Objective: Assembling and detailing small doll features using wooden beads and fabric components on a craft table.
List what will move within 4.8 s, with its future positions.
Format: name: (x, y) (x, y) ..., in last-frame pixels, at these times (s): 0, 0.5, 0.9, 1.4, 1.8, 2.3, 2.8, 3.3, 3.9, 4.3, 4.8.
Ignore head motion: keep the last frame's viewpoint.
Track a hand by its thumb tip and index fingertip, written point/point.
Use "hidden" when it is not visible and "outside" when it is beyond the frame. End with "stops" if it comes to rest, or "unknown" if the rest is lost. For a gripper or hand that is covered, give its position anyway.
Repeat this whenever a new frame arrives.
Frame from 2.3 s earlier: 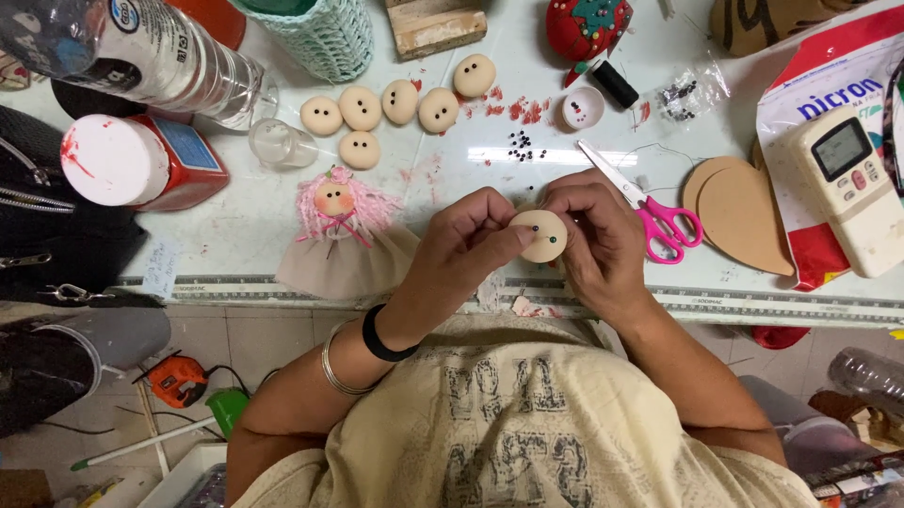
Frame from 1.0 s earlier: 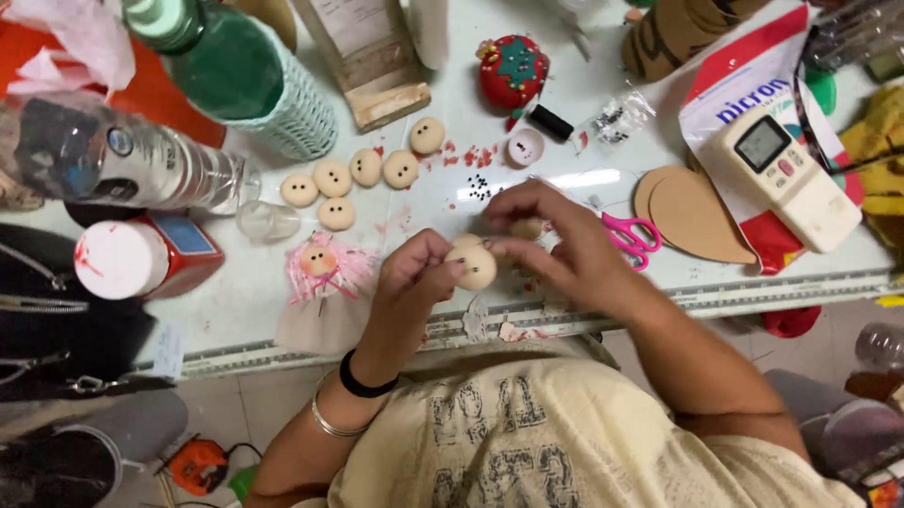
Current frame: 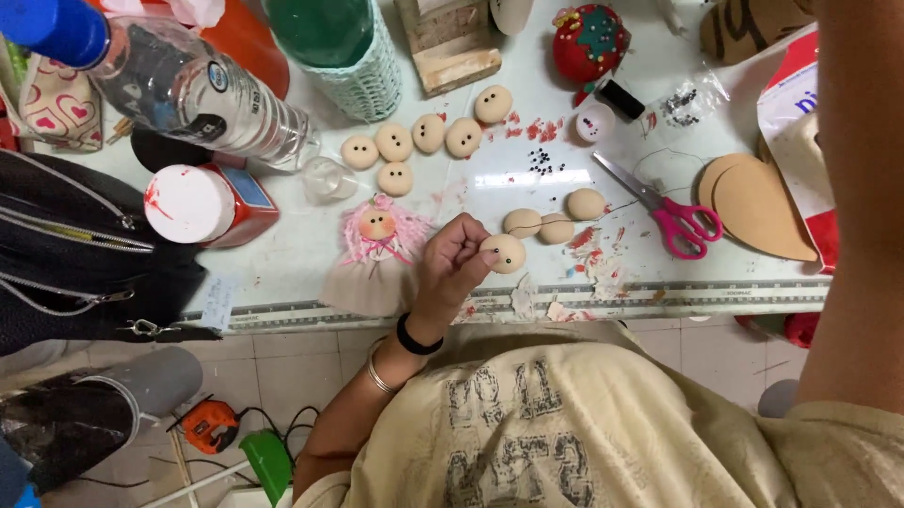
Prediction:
smartphone: hidden hidden (451, 69) (439, 63) (426, 54) stops

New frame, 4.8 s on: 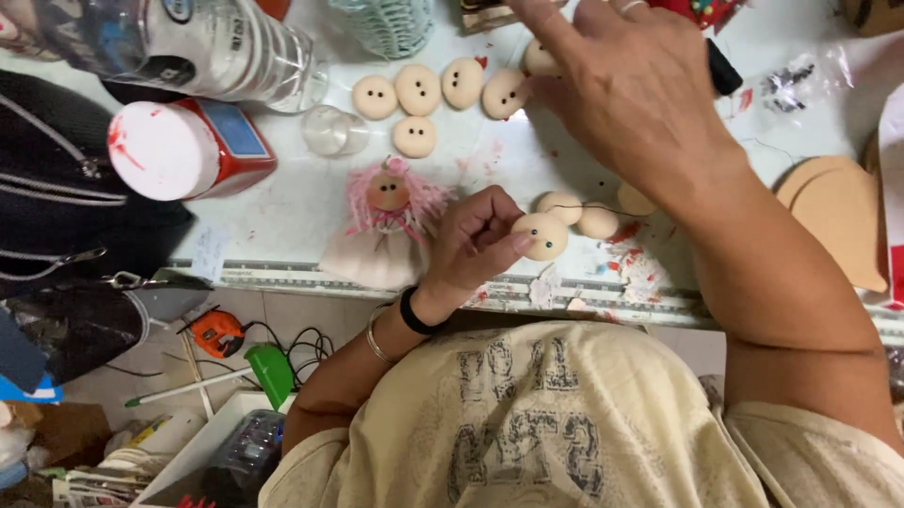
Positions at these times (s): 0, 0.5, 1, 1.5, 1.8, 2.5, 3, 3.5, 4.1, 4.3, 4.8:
beige fabric doll head: (540, 236) (539, 237) (539, 215) (552, 209) (530, 170) (529, 190) (318, 291) (484, 249) (508, 219) (508, 214) (512, 206)
green-headed pin: (548, 244) (548, 244) (550, 225) (552, 209) (499, 159) (509, 199) hidden hidden (525, 233) (533, 237) hidden
left hand: (528, 238)/(511, 241) (527, 238)/(512, 240) (527, 220)/(504, 230) (534, 211)/(526, 219) (499, 181)/(526, 168) (507, 199)/(521, 183) (296, 327)/(298, 251) (488, 260)/(474, 224) (517, 241)/(495, 213) (516, 236)/(489, 207) (517, 223)/(490, 196)
right hand: (537, 72)/outside (483, 71)/outside (586, 227)/(581, 208) (613, 214)/(617, 190) (577, 235)/(587, 221) (584, 189)/(596, 191) (628, 152)/(636, 150) (553, 271)/(570, 228) (556, 240)/(549, 218) (545, 251)/(555, 228) (643, 207)/(630, 201)

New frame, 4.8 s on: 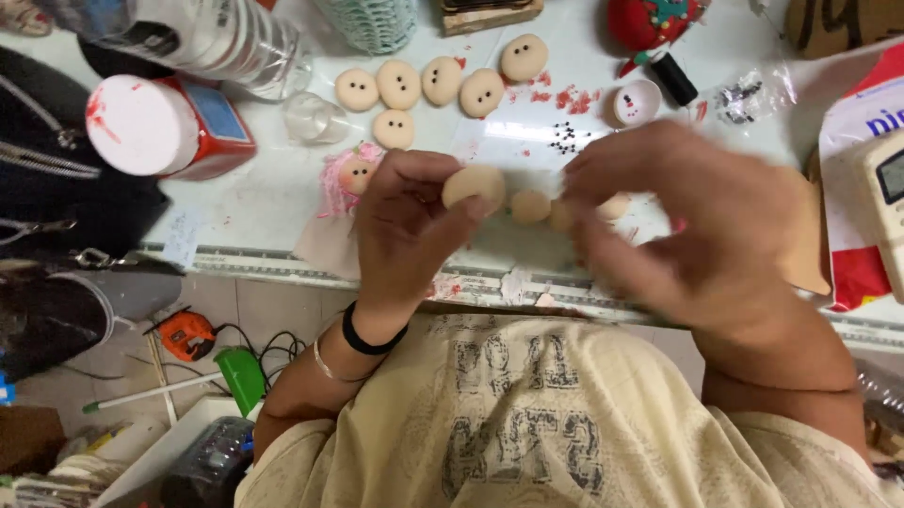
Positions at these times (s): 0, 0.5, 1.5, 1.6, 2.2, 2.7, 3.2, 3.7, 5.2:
beige fabric doll head: (475, 189) (483, 198) (497, 191) (491, 188) (503, 170) (531, 125) (526, 139) (519, 147) (523, 192)
sewing needle with black thread: hidden (510, 203) (516, 193) (521, 193) hidden hidden hidden (807, 148) (802, 142)
left hand: (478, 204)/(455, 179) (486, 200)/(457, 188) (504, 208)/(473, 194) (502, 204)/(468, 187) (508, 184)/(483, 172) (525, 145)/(517, 130) (519, 148)/(515, 143) (519, 154)/(512, 150) (547, 196)/(546, 184)

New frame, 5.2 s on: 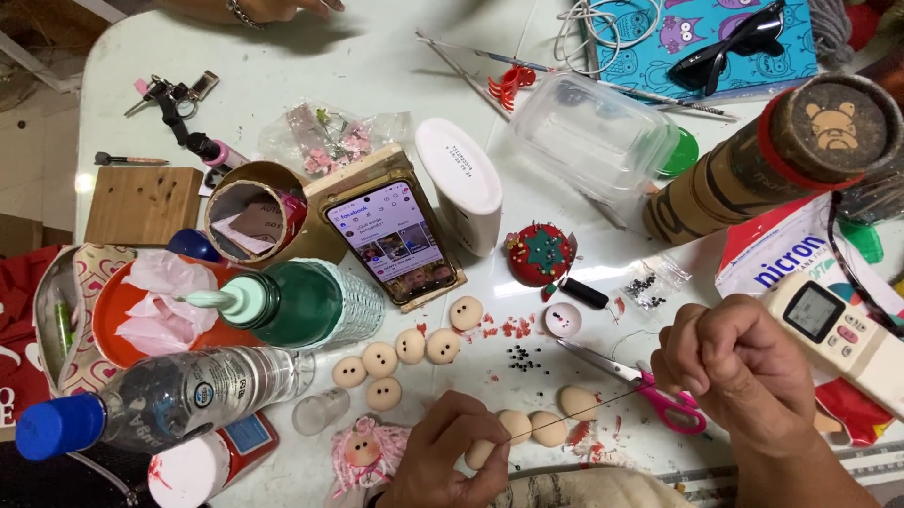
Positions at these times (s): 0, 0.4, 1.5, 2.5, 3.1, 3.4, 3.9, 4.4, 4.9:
beige fabric doll head: (482, 452) (477, 453) (473, 454) (505, 454) (441, 480) (438, 483) (448, 506) outside outside
sewing needle with black thread: (658, 381) (654, 380) (654, 383) (551, 458) (484, 439) (483, 441) (491, 467) (528, 469) (532, 466)
small black bead: hidden hidden hidden hidden hidden hidden (537, 425) (545, 444) (550, 446)
left hand: (504, 446)/(496, 442) (508, 444)/(492, 439) (512, 444)/(496, 439) (497, 465)/(492, 445) (470, 455)/(472, 453) (470, 457)/(471, 457) (485, 472)/(484, 473) (507, 480)/(511, 480) (514, 479)/(517, 476)
right hand: (715, 358)/(712, 366) (711, 359)/(707, 365) (715, 366)/(713, 373) (580, 452)/(571, 460) (513, 380)/(520, 371) (509, 364)/(521, 363) (539, 421)/(535, 422) (546, 440)/(540, 448) (548, 441)/(543, 449)

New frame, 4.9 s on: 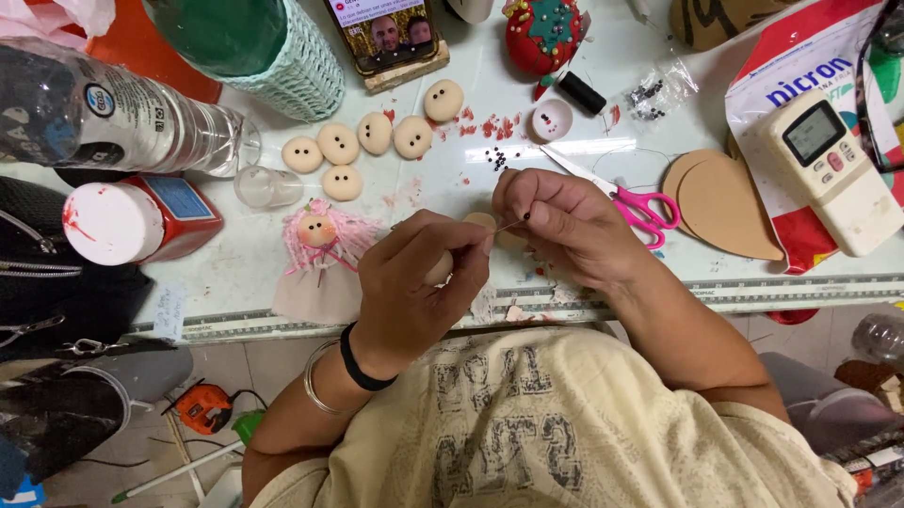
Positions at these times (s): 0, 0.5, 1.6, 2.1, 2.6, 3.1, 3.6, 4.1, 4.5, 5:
beige fabric doll head: (438, 268) (439, 267) (442, 226) (449, 194) (459, 177) (460, 160) (436, 173) stops
sewing needle with black thread: (507, 226) (501, 226) (561, 177) (597, 213) (489, 190) (488, 161) (483, 154) (478, 147) (474, 142) hidden
left hand: (486, 238)/(490, 233) (489, 235)/(491, 232) (443, 226)/(447, 198) (452, 208)/(461, 164) (461, 201)/(453, 158) (468, 186)/(442, 164) (448, 191)/(430, 179) (454, 196)/(437, 186) (455, 194)/(436, 185) (453, 197)/(428, 183)
right hand: (527, 209)/(518, 220) (528, 210)/(519, 217) (613, 168)/(609, 173) (627, 177)/(619, 193) (515, 198)/(497, 179) (503, 175)/(493, 150) (485, 151)/(494, 157) (488, 138)/(483, 139) (485, 138)/(475, 145) (484, 149)/(474, 155)

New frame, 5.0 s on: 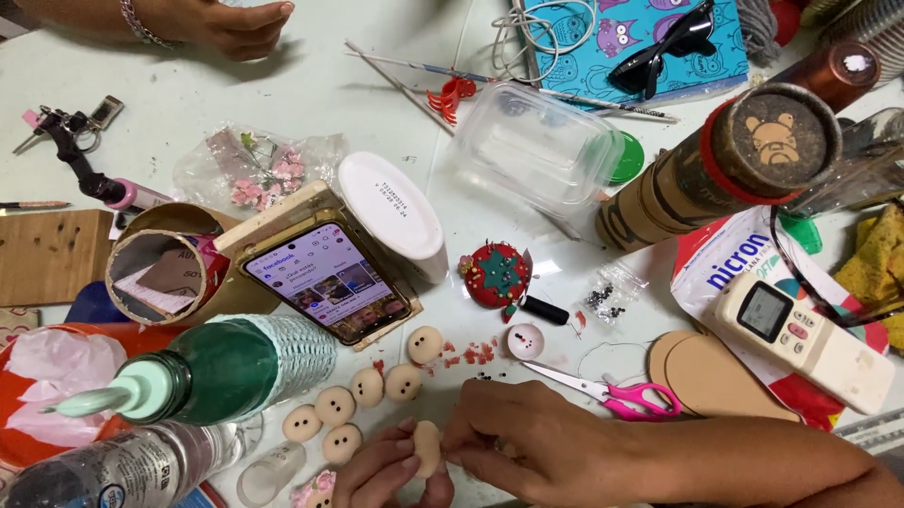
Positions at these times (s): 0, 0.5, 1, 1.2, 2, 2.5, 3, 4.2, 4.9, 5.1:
beige fabric doll head: (427, 447) (432, 444) (424, 447) (425, 447) (431, 443) (430, 438) (433, 435) (434, 445) (446, 440) (464, 483)
sewing needle with black thread: hidden hidden hidden hidden hidden hidden hidden (449, 454) (455, 409) (474, 433)
left hand: (446, 459)/(418, 460) (445, 454)/(422, 451) (441, 455)/(411, 457) (442, 458)/(414, 457) (445, 452)/(421, 451) (446, 441)/(427, 437) (440, 439)/(425, 426) (439, 455)/(429, 434) (435, 458)/(443, 403) (452, 501)/(465, 434)
right hand: (460, 453)/(453, 455) (462, 450)/(453, 452) (463, 446)/(452, 447) (465, 445)/(455, 449) (459, 444)/(454, 449) (461, 445)/(454, 452) (461, 461)/(454, 461) (452, 461)/(449, 453) (462, 415)/(438, 402) (478, 443)/(467, 432)

